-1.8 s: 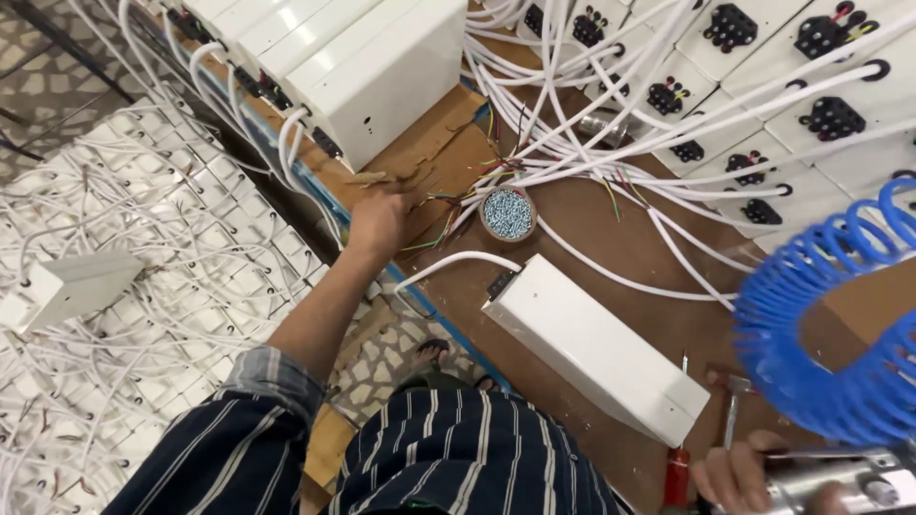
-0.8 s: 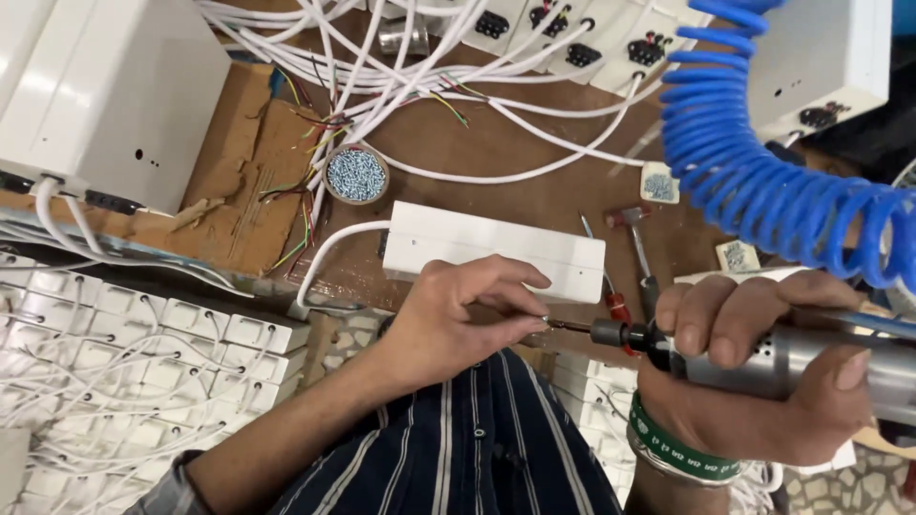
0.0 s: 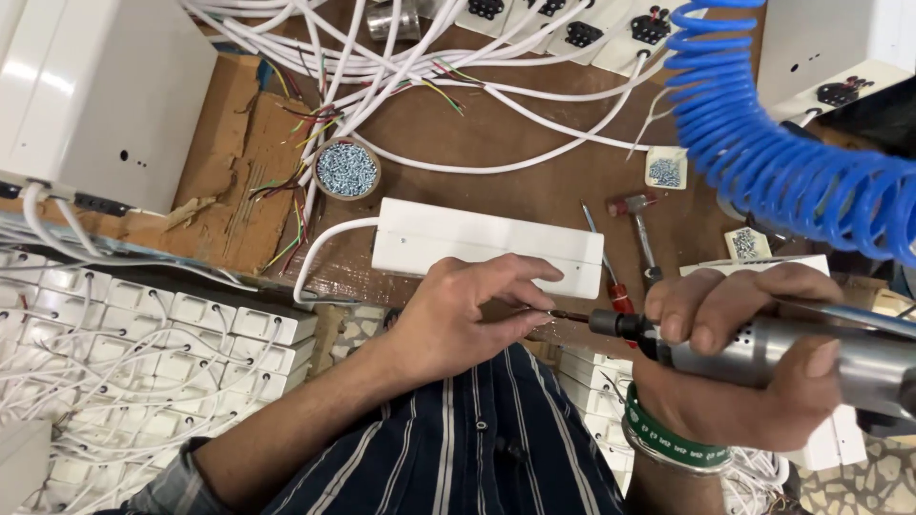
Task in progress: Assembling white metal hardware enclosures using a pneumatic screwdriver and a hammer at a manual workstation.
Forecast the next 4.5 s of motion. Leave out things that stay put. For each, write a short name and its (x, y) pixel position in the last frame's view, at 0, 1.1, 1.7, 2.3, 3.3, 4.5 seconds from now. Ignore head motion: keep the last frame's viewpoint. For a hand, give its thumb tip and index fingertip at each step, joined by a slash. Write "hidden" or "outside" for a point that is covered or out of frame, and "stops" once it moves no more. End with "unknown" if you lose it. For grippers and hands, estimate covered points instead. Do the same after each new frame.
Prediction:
pneumatic screwdriver: (794, 358) (698, 334) (673, 326) (679, 322) (707, 316) (701, 313)
white metal enclosure with cable: (487, 248) (472, 258) (467, 266) stops
blue coiled air hose: (744, 164) (659, 131) (656, 113) (636, 112) (656, 108) (651, 85)
left hand: (542, 321)/(555, 275) (571, 282)/(594, 220) (577, 304)/(590, 226) (569, 297)/(588, 227) stops
right hand: (834, 356)/(761, 298) (642, 303)/(665, 265) (633, 309)/(617, 310) (633, 301)/(619, 306) (679, 289)/(670, 284) (657, 283)/(652, 280)

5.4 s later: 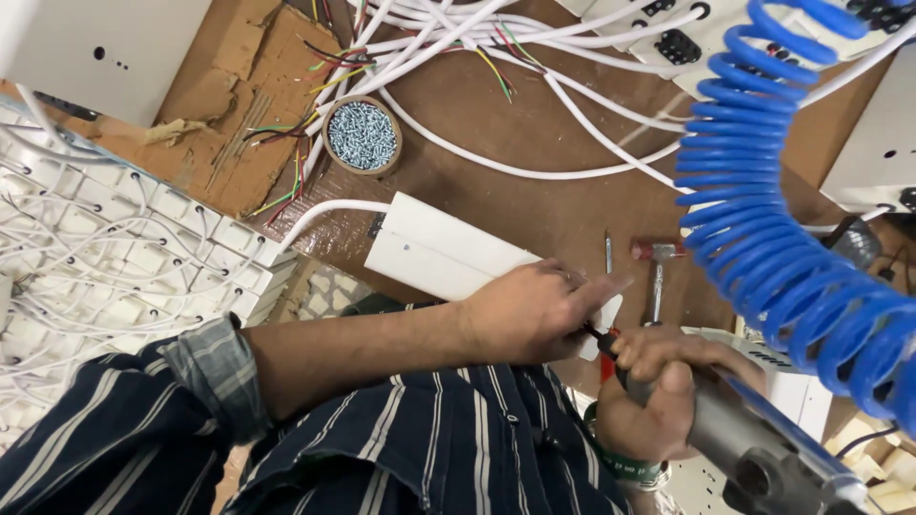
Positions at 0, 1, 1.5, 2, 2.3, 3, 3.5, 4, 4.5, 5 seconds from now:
pneumatic screwdriver: (723, 426) (751, 369) (612, 256) (635, 283) stops
white metal enclosure with cable: (479, 266) (457, 295) (478, 280) (483, 293) (465, 309) (484, 288) (483, 300) (495, 297) (548, 365) (557, 383)
blue coiled air hose: (751, 236) (731, 288) (622, 115) (646, 142) stops
left hand: (576, 342)/(624, 275) (439, 274)/(431, 206) (398, 295)/(372, 197) (365, 221)/(374, 253) (384, 273)/(392, 271) (396, 303)/(399, 201) (390, 316)/(398, 224) (404, 317)/(411, 227) (470, 418)/(480, 357) (504, 452)/(547, 392)
right hand: (667, 365)/(670, 354) (714, 307)/(723, 300) (603, 270)/(647, 241) (604, 291)/(569, 284) (555, 328)/(538, 320) (522, 343)/(581, 286) (532, 355)/(588, 290) (537, 343)/(615, 290) (576, 397)/(549, 351) (573, 429)/(574, 386)

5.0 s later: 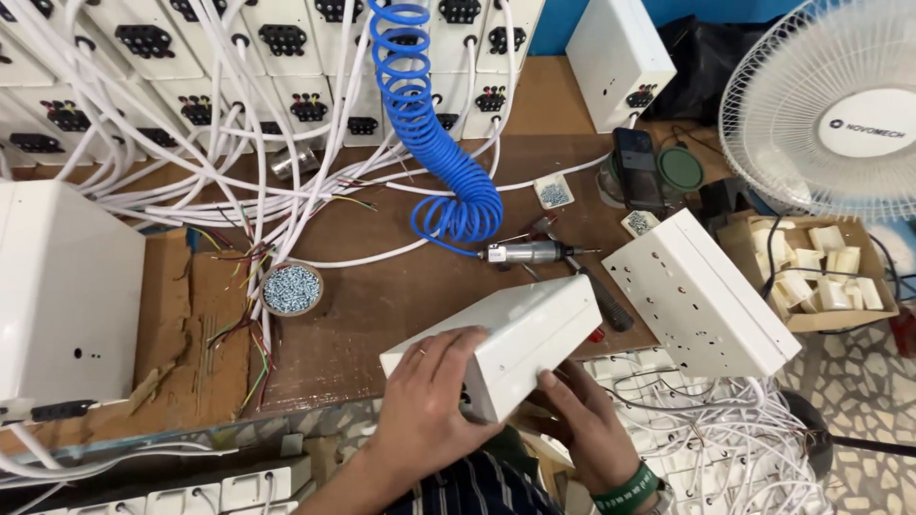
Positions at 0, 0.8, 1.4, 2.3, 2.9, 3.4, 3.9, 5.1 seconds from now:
white metal enclosure with cable: (508, 343) (454, 319) (479, 334) (510, 358) (515, 382) (437, 341) (488, 333) (598, 37)
left hand: (499, 412)/(479, 331) (406, 372)/(370, 306) (419, 398)/(409, 324) (488, 436)/(524, 361) (445, 334)/(479, 351) (442, 377)/(406, 339) (499, 414)/(469, 337) (466, 290)/(470, 265)
right hand: (550, 374)/(542, 355) (476, 377)/(474, 355) (520, 354)/(504, 347) (551, 403)/(560, 324) (559, 412)/(576, 359) (521, 372)/(518, 337) (488, 367)/(510, 324) (593, 36)/outside

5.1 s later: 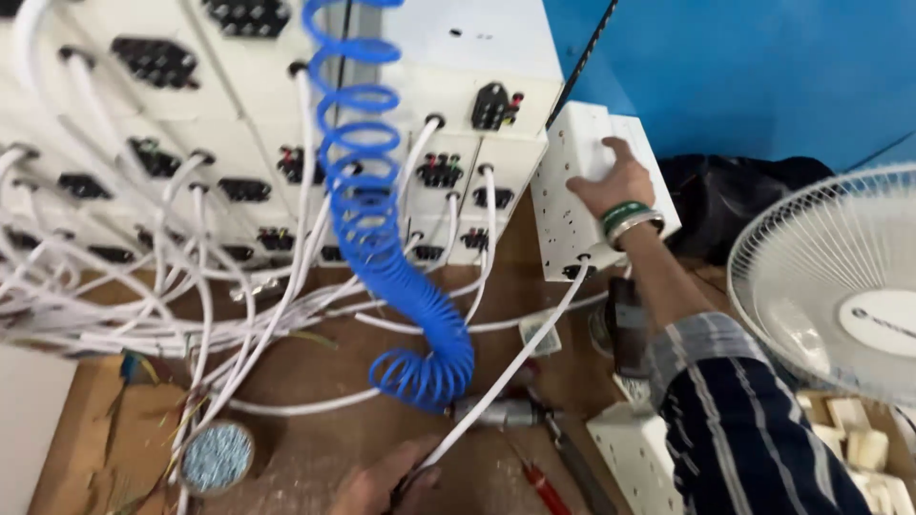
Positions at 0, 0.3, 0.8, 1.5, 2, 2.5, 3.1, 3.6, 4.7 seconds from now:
white metal enclosure with cable: (577, 190) (579, 193) (586, 191) (589, 188) (589, 188) (596, 204) (602, 199) (577, 206) (577, 206)
white metal enclosure with cable: (644, 169) (644, 169) (644, 169) (635, 168) (637, 180) (651, 197) (660, 187) (637, 198) (637, 198)
blue coiled air hose: (394, 279) (394, 279) (394, 279) (394, 279) (394, 279) (394, 279) (394, 279) (394, 279) (393, 316)
left hand: (432, 478)/(438, 445) (418, 466)/(431, 429) (417, 470)/(430, 437) (394, 481)/(399, 448) (495, 386)/(491, 358) (577, 293)/(558, 222) (572, 293)/(562, 227) (475, 384)/(481, 360) (380, 294)/(356, 282)
right hand: (572, 188)/(611, 143) (570, 193)/(600, 155) (579, 193)/(607, 161) (603, 200)/(651, 165) (675, 230)/(696, 219) (654, 220)/(660, 223) (664, 214)/(682, 215) (618, 221)/(625, 217) (563, 282)/(562, 281)

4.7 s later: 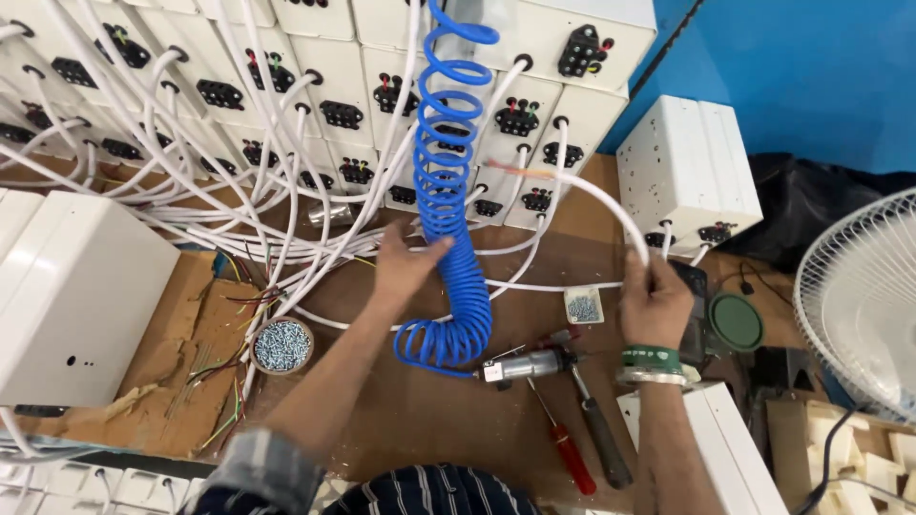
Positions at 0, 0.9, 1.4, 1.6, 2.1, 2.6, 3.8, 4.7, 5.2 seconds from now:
pneumatic screwdriver: (524, 366) (524, 366) (524, 366) (524, 366) (524, 366) (524, 366) (524, 366) (659, 408) (589, 468)
white metal enclosure with cable: (83, 303) (83, 303) (103, 312) (139, 302) (96, 347) (331, 481) (409, 426) (436, 446) (436, 446)
blue coiled air hose: (455, 257) (400, 264) (321, 298) (321, 298) (321, 298) (321, 298) (321, 298) (433, 330) (363, 382)
left hand: (445, 235)/(423, 219) (424, 288)/(379, 248) (48, 353)/outside (102, 323)/(47, 296) (81, 364)/outside outside/(257, 483) (351, 477)/(298, 419) (302, 378)/(306, 370) (306, 378)/(305, 373)
right hand: (632, 257)/(631, 257) (476, 231)/(476, 220) (466, 313)/(473, 309) unknown

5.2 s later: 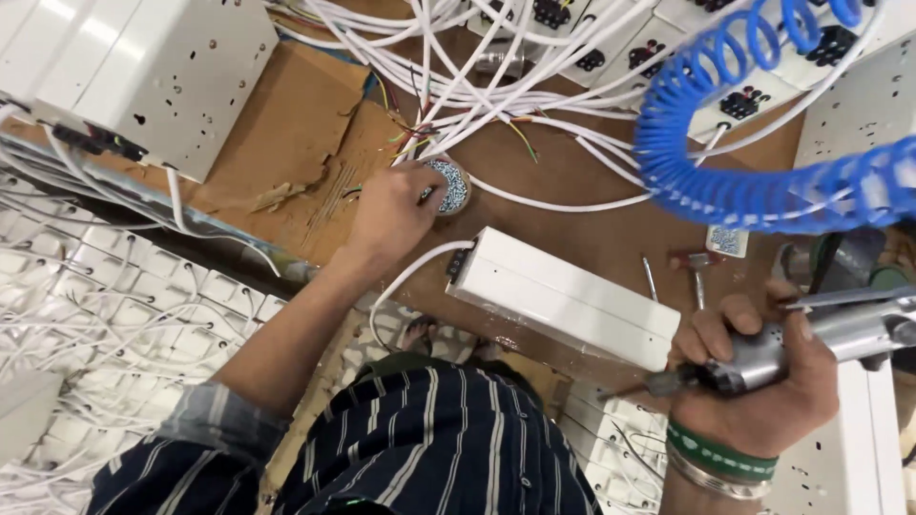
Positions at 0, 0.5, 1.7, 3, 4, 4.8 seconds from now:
pneumatic screwdriver: (801, 343) (558, 291) (469, 279) (419, 310) outside outside
white metal enclosure with cable: (564, 300) (564, 300) (538, 297) (573, 292) (556, 299) (556, 299)
blue coiled air hose: (701, 179) (668, 127) (570, 147) (543, 153) outside outside
small screw: hidden (502, 286) (480, 278) hidden hidden hidden
left hand: (444, 192)/(443, 187) (482, 289)/(498, 273) (483, 288)/(465, 226) (479, 285)/(456, 218) (442, 183)/(432, 177) (615, 333)/(628, 335)
right hand: (808, 320)/(769, 296) (741, 239)/(737, 196) (517, 266)/(532, 215) (508, 240)/(529, 217) (868, 459)/(907, 456) (893, 405)/(915, 347)

